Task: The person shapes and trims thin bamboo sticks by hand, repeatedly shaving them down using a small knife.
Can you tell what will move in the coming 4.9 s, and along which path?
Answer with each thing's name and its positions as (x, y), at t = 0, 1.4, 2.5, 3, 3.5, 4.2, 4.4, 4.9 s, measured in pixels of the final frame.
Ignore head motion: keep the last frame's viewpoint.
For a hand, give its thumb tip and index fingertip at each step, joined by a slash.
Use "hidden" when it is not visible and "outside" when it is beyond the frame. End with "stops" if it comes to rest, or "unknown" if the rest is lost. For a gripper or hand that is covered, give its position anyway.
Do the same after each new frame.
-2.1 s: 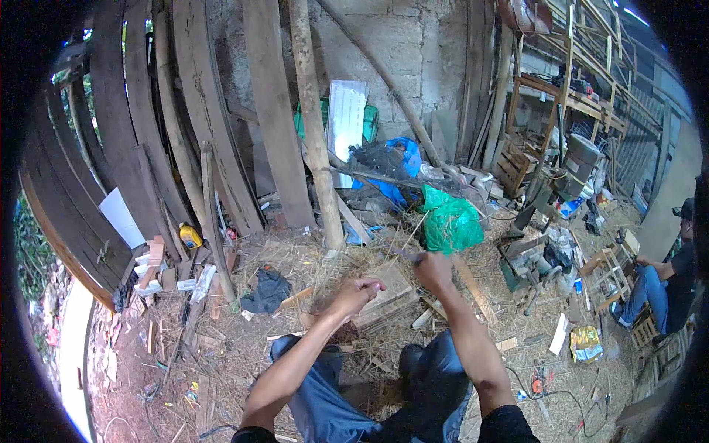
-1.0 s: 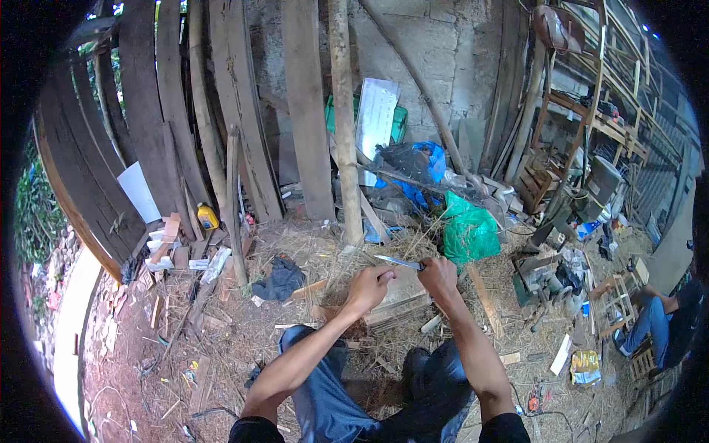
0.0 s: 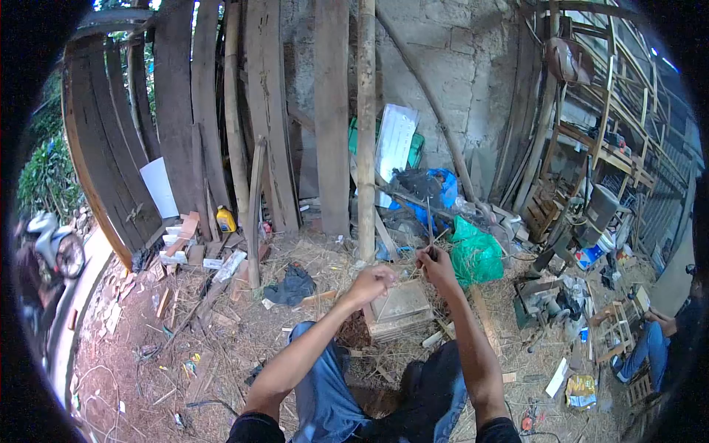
small knife with black handle: (431, 237) (426, 259) (411, 275) (426, 270) (421, 275) (427, 275) (434, 275) (448, 275)
thin bamboo stick: (419, 250) (411, 272) (422, 253) (424, 249) (429, 251) (427, 256) (428, 255) (408, 272)
left hand: (394, 272)/(398, 275) (390, 278)/(396, 275) (398, 274)/(399, 280) (398, 275)/(400, 279) (403, 274)/(405, 275) (403, 278)/(403, 282) (405, 278)/(404, 281) (392, 285)/(390, 290)
right hand: (419, 253)/(422, 259) (426, 247)/(418, 248) (409, 265)/(408, 267) (423, 257)/(418, 259) (414, 263)/(416, 272) (422, 260)/(418, 265) (425, 258)/(421, 264) (446, 253)/(441, 253)

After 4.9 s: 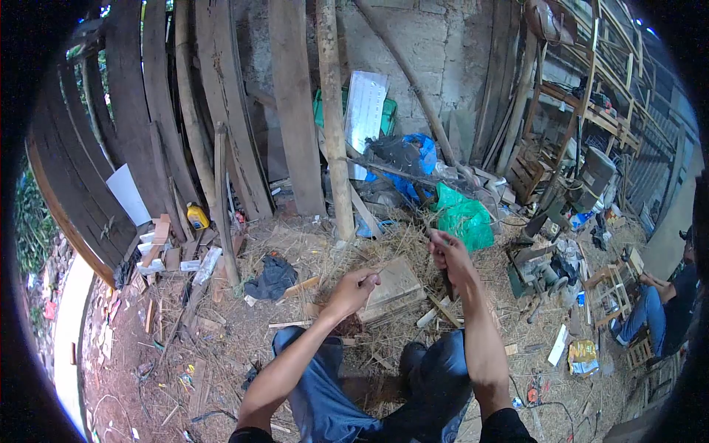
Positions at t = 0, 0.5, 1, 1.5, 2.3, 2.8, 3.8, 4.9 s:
small knife with black handle: (440, 259) (409, 266) (446, 261) (445, 260) (398, 261) (407, 252) (417, 264) (459, 262)
thin bamboo stick: (393, 261) (414, 242) (418, 260) (411, 255) (399, 228) (404, 234) (401, 255) (409, 293)
left hand: (376, 279)/(375, 284) (394, 262)/(396, 269) (397, 271)/(397, 275) (390, 270)/(390, 275) (379, 256)/(383, 262) (383, 258)/(384, 264) (380, 276)/(381, 280) (378, 310)/(379, 308)
right hand: (435, 234)/(430, 233) (405, 253)/(405, 261) (440, 236)/(434, 241) (438, 236)/(433, 240) (393, 247)/(388, 243) (403, 237)/(401, 242) (411, 249)/(405, 253) (452, 243)/(451, 255)

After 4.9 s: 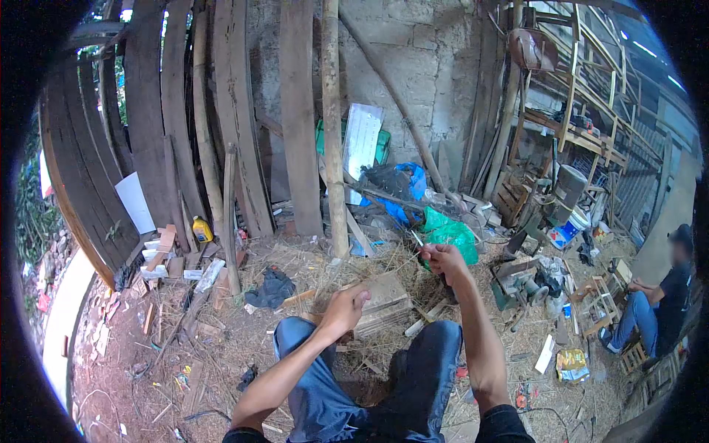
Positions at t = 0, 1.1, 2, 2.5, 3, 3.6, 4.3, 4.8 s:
small knife with black handle: (432, 259) (405, 247) (407, 250) (420, 254) (418, 256) (398, 257) (431, 263) (418, 253)
thin bamboo stick: (390, 279) (397, 239) (390, 249) (383, 252) (389, 255) (382, 244) (381, 245) (389, 249)
left hand: (366, 292)/(367, 292) (382, 256)/(383, 256) (377, 260)/(379, 264) (371, 262)/(374, 265) (377, 261)/(378, 264) (374, 257)/(377, 257) (368, 256)/(369, 260) (373, 261)/(375, 264)
right hand: (426, 244)/(425, 253) (401, 237)/(399, 245) (402, 238)/(399, 243) (419, 237)/(415, 234) (412, 237)/(407, 240) (394, 242)/(388, 244) (429, 244)/(424, 247) (420, 230)/(414, 233)

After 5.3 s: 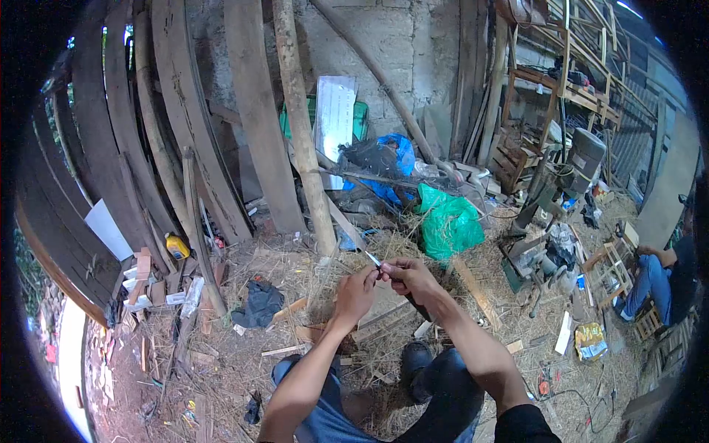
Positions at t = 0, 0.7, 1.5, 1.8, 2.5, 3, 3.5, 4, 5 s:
small knife with black handle: (393, 280) (444, 263) (381, 277) (391, 286) (388, 285) (373, 301) (379, 311) (375, 304) (377, 305)
thin bamboo stick: (389, 250) (385, 268) (320, 221) (323, 237) (338, 266) (353, 267) (356, 273) stops
left hand: (374, 272)/(376, 271) (368, 279)/(370, 282) (358, 267)/(359, 267) (354, 266)/(350, 264) (356, 280)/(352, 280) (366, 284)/(365, 282) (365, 283)/(362, 282) stops
right hand: (387, 265)/(384, 271) (432, 249)/(433, 250) (365, 274)/(369, 276) (378, 279)/(380, 282) (382, 295)/(389, 294) (372, 313)/(378, 308) (381, 315)/(383, 315) (377, 312)/(379, 309) (380, 320)/(381, 308)

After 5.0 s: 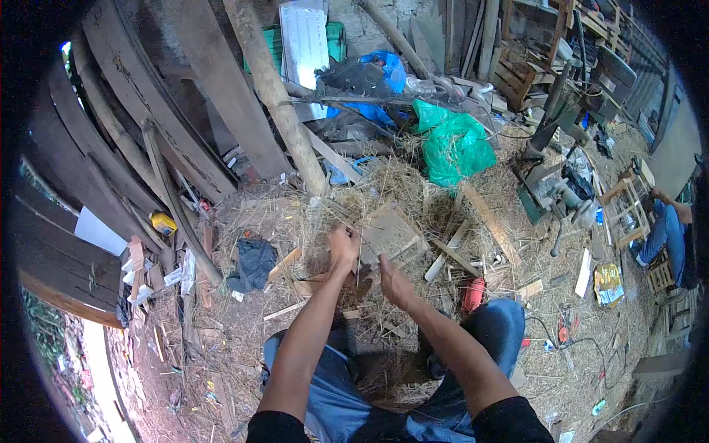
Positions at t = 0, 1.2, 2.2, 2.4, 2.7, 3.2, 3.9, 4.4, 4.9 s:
small knife with black handle: (377, 254) (374, 251) (379, 253) (380, 259) (372, 246) (377, 251) (377, 250) (381, 255) (380, 229)
thin bamboo stick: (343, 220) (342, 219) (350, 215) (351, 214) (349, 213) (349, 213) (349, 213) (349, 214) (297, 194)
left hand: (355, 232)/(352, 232) (353, 231)/(350, 231) (364, 227)/(359, 226) (366, 227)/(361, 226) (364, 224)/(359, 225) (364, 224)/(360, 225) (361, 225)/(358, 224) (365, 225)/(361, 223) (327, 202)/(324, 197)
right hand: (382, 273)/(382, 257) (377, 268)/(380, 261) (384, 266)/(385, 257) (387, 273)/(390, 260) (376, 255)/(378, 249) (383, 261)/(386, 249) (379, 259)/(383, 256) (390, 263)/(392, 252) (383, 236)/(390, 231)

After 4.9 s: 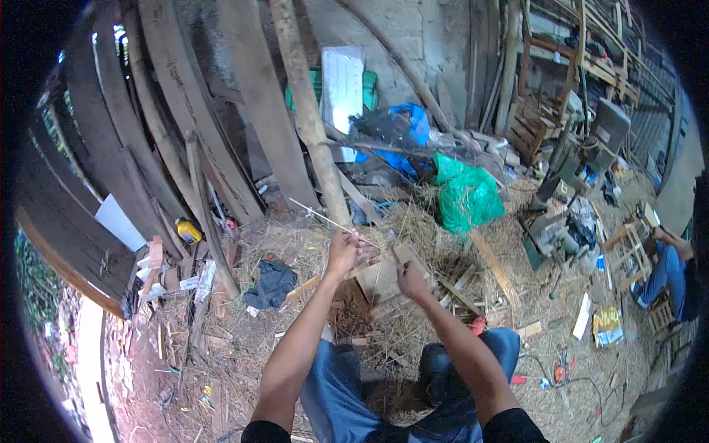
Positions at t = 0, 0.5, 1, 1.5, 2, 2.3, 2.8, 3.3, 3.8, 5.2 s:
small knife with black handle: (397, 261) (402, 241) (408, 229) (415, 233) (414, 243) (427, 245) (461, 237) (474, 232) (398, 246) (501, 273)
thin bamboo stick: (333, 223) (347, 211) (374, 182) (389, 224) (409, 236) (407, 246) (420, 245) (347, 251) (370, 255) (360, 310)
left hand: (357, 232)/(355, 228) (373, 233)/(374, 227) (377, 229)/(378, 224) (383, 235)/(385, 236) (395, 242)/(397, 244) (397, 257)/(398, 260) (401, 258)/(398, 260) (340, 259)/(341, 263) (360, 258)/(362, 262) (344, 315)/(345, 316)
right hand: (399, 267)/(405, 264) (396, 258)/(401, 260) (407, 229)/(404, 228) (410, 235)/(407, 231) (410, 236)/(410, 241) (423, 234)/(421, 237) (457, 225)/(455, 230) (472, 222)/(469, 223) (395, 233)/(388, 232) (492, 238)/(485, 236)

